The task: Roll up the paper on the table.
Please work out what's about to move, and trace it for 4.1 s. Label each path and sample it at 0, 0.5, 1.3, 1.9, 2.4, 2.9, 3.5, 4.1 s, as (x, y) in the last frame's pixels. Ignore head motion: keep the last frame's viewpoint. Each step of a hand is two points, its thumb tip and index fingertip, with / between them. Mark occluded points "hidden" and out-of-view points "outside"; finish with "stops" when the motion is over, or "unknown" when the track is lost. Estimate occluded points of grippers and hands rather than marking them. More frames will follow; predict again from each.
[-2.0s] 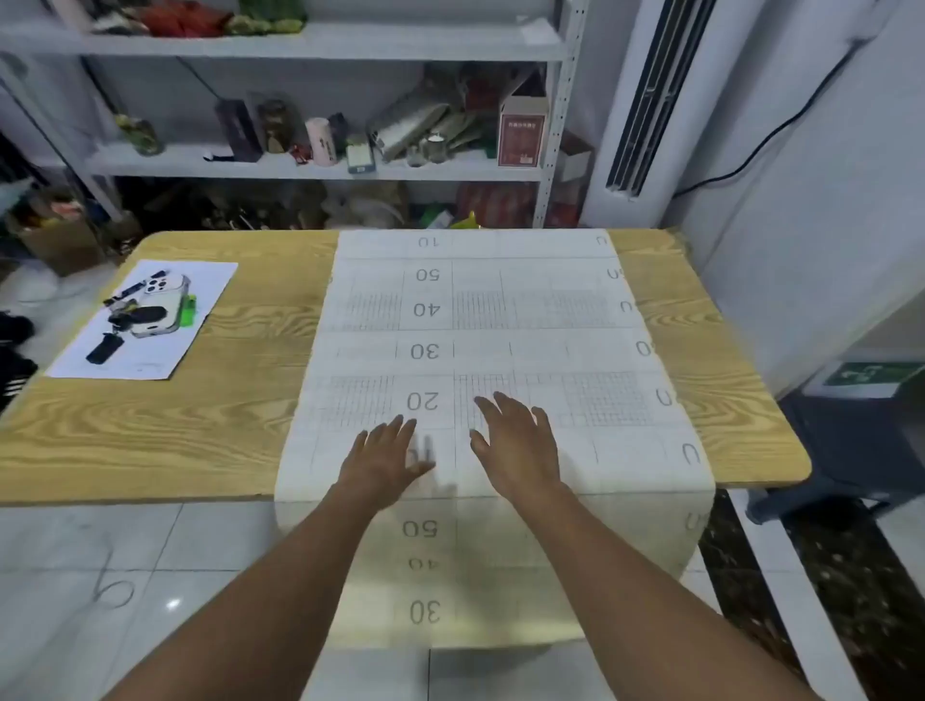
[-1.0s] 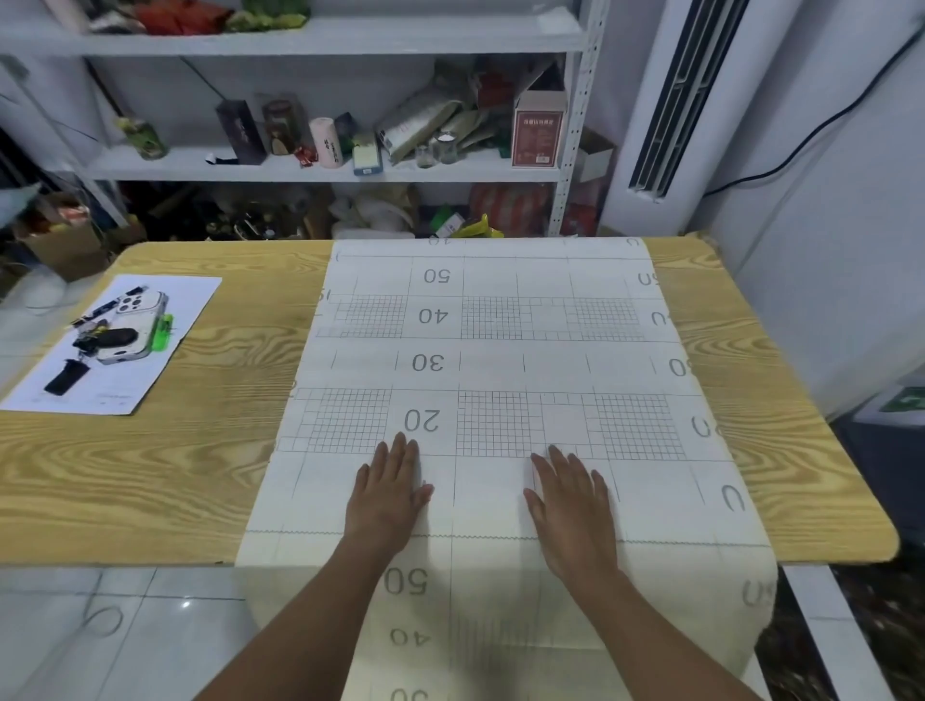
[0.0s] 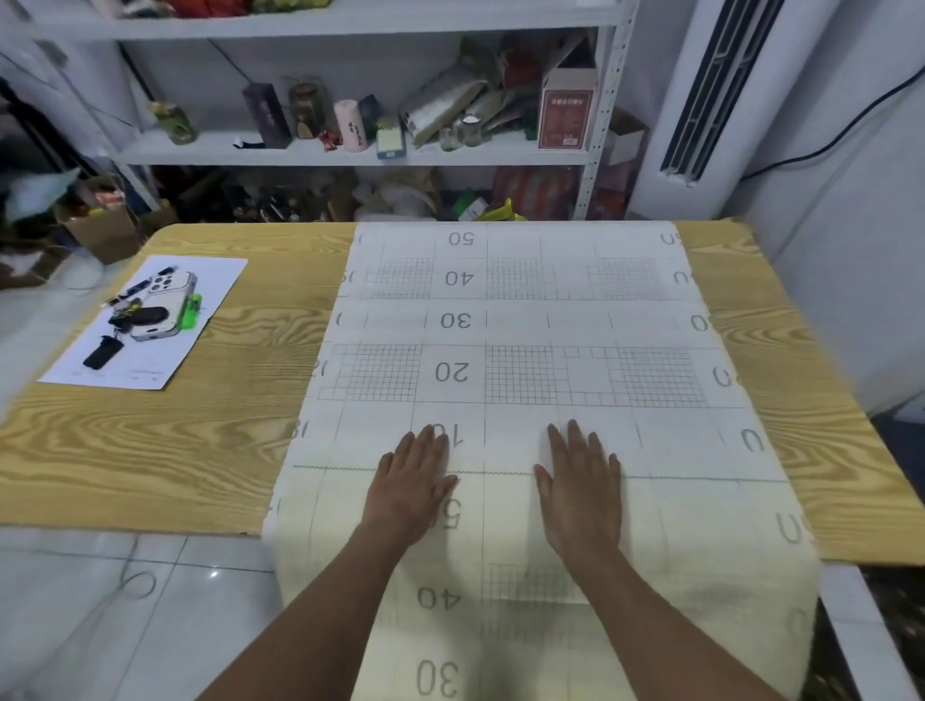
large grid-printed paper sheet: (532, 448) (527, 449) (528, 438) (530, 443) (528, 441) (523, 456) (525, 461) (515, 457)
left hand: (456, 467)/(439, 426) (447, 427)/(435, 390) (471, 479)/(469, 432) (473, 490)/(480, 450) (498, 572)/(493, 524) (486, 531)/(469, 536) (482, 533)/(466, 534) (452, 514)/(434, 519)
right hand: (541, 462)/(556, 421) (528, 486)/(529, 478) (522, 463)/(526, 423) (515, 504)/(521, 455) (518, 490)/(520, 442) (516, 505)/(515, 486) (535, 530)/(537, 537) (611, 554)/(623, 551)

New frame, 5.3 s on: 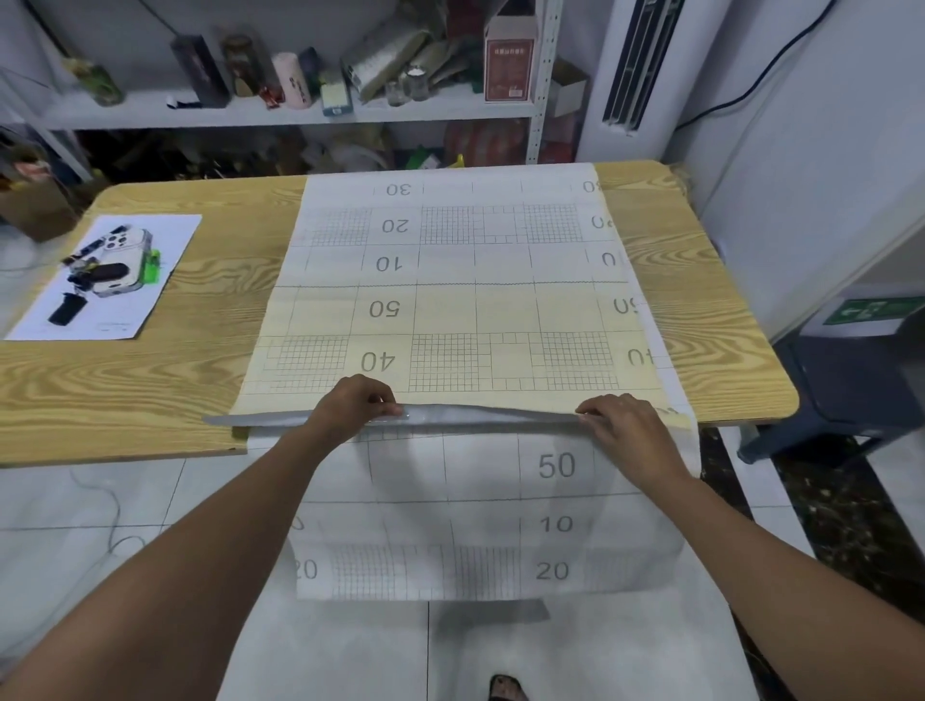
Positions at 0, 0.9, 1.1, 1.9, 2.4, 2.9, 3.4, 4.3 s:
left hand: (408, 414)/(393, 420) (416, 430)/(417, 389) (397, 439)/(411, 406) (399, 428)/(401, 412) (396, 405)/(402, 404) (405, 414)/(408, 413) (412, 405)/(411, 407) (414, 416)/(424, 396)
right hand: (583, 418)/(582, 415) (539, 408)/(540, 410) (537, 409)/(539, 409) (534, 412)/(545, 398) (533, 411)/(535, 385) (543, 422)/(546, 413) (539, 403)/(547, 406) (550, 395)/(580, 398)

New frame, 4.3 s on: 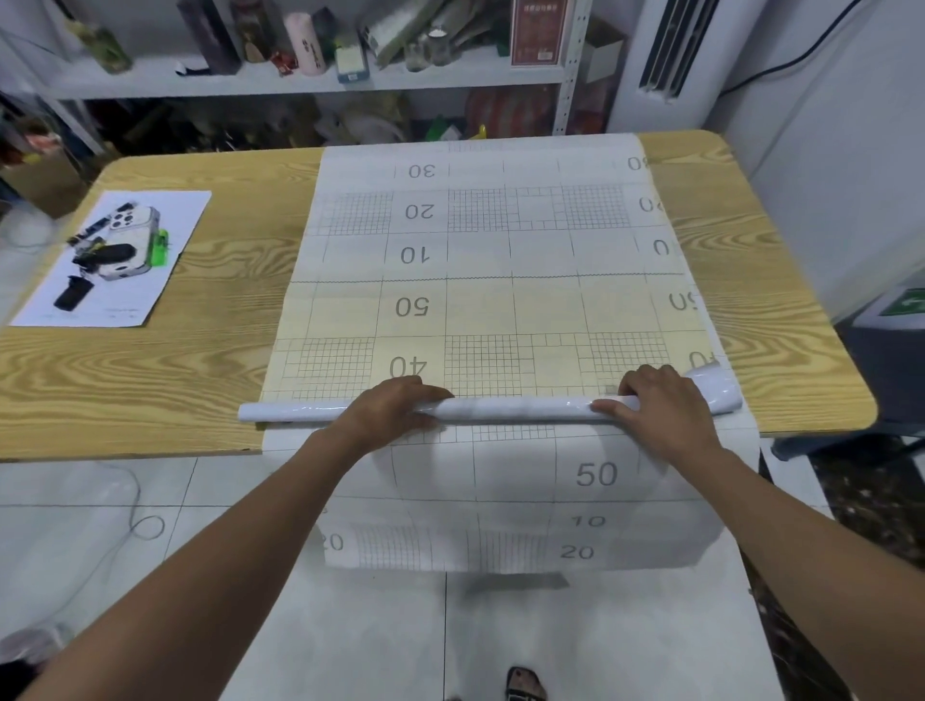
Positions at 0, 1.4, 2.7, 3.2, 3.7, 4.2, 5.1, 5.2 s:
left hand: (441, 419)/(452, 396) (422, 412)/(441, 397) (423, 410)/(439, 402) (429, 414)/(443, 393) (432, 408)/(435, 404) (433, 396)/(428, 394) (433, 408)/(439, 398) (432, 407)/(439, 397)
right hand: (592, 399)/(625, 402) (668, 369)/(673, 384) (656, 395)/(671, 400) (625, 423)/(643, 406) (637, 403)/(649, 407) (656, 408)/(656, 404) (571, 418)/(582, 391) (573, 414)/(582, 389)

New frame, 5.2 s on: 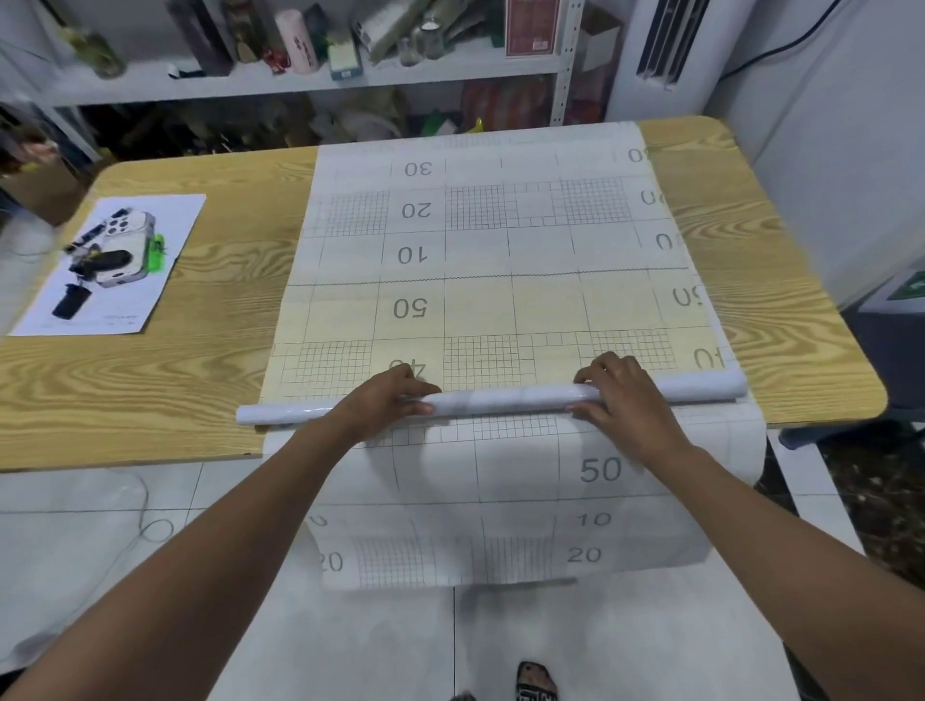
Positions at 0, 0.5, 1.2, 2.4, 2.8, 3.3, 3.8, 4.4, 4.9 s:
left hand: (432, 407)/(439, 396) (437, 398)/(435, 364) (431, 394)/(434, 390) (437, 383)/(437, 369) (432, 373)/(437, 370) (436, 381)/(440, 367) (425, 399)/(435, 381) (434, 374)/(438, 364) (448, 407)/(444, 371)
right hand: (576, 410)/(583, 385) (578, 390)/(586, 385) (581, 403)/(595, 390) (582, 379)/(587, 371) (549, 394)/(563, 367) (550, 387)/(562, 373) (549, 373)/(557, 368) (547, 390)/(556, 363) (549, 380)/(559, 368)

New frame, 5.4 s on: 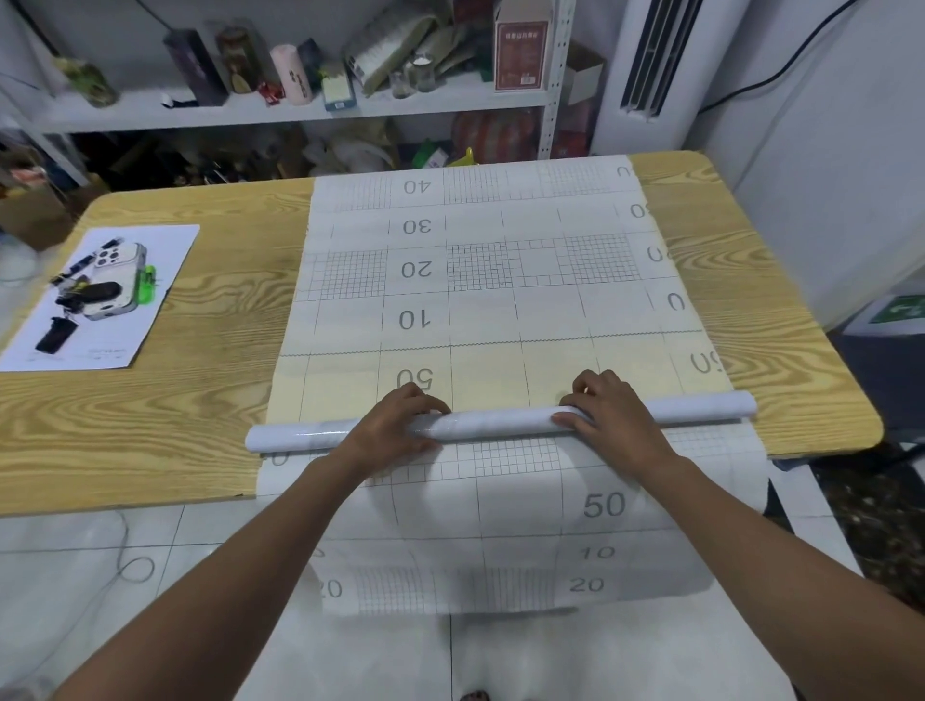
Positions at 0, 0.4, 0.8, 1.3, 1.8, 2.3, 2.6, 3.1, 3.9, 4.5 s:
left hand: (433, 444)/(444, 413) (431, 428)/(437, 415) (433, 420)/(433, 408) (421, 438)/(432, 406) (423, 428)/(435, 403) (421, 429)/(439, 401) (418, 439)/(435, 406) (423, 427)/(437, 401) (433, 420)/(445, 403) (432, 453)/(449, 417)
right hand: (554, 412)/(566, 414) (552, 443)/(559, 405) (563, 427)/(563, 403) (559, 410)/(562, 393) (557, 433)/(563, 407) (552, 433)/(561, 404) (553, 422)/(558, 402) (554, 409)/(559, 404) (555, 431)/(563, 403) (554, 429)/(561, 417)

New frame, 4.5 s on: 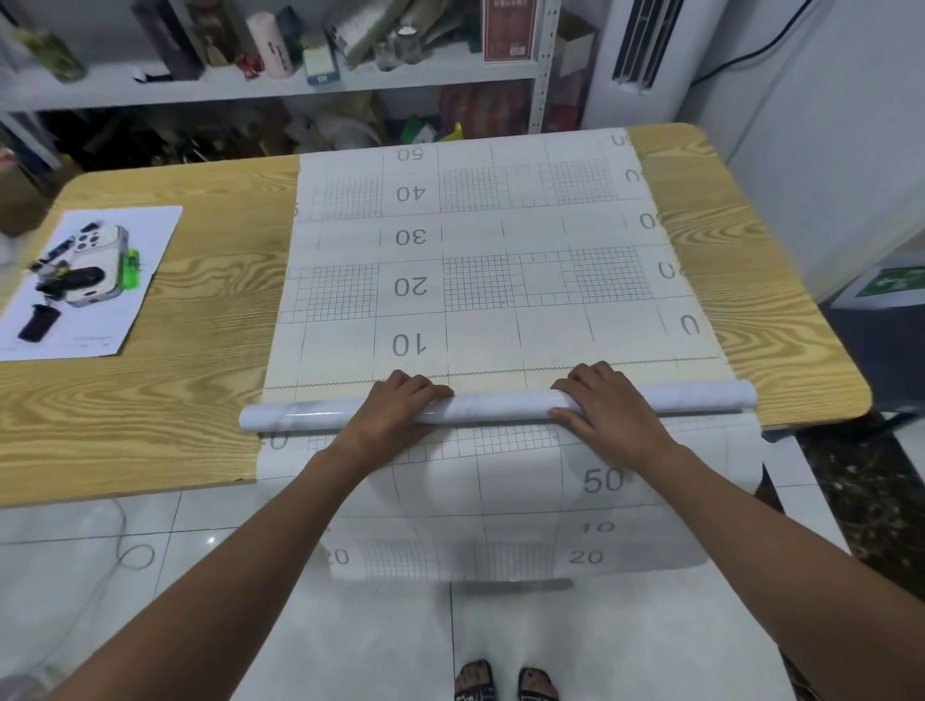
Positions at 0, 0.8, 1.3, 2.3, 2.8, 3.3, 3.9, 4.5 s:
left hand: (431, 432)/(448, 397) (423, 419)/(440, 383) (424, 405)/(432, 382) (424, 433)/(440, 395) (423, 431)/(441, 388) (432, 421)/(440, 399) (429, 443)/(440, 403) (427, 415)/(433, 386)
right hand: (553, 406)/(559, 394) (553, 414)/(559, 389) (555, 398)/(557, 381) (550, 411)/(551, 386) (548, 421)/(551, 376) (551, 431)/(554, 389) (550, 420)/(552, 392) (539, 423)/(548, 380)

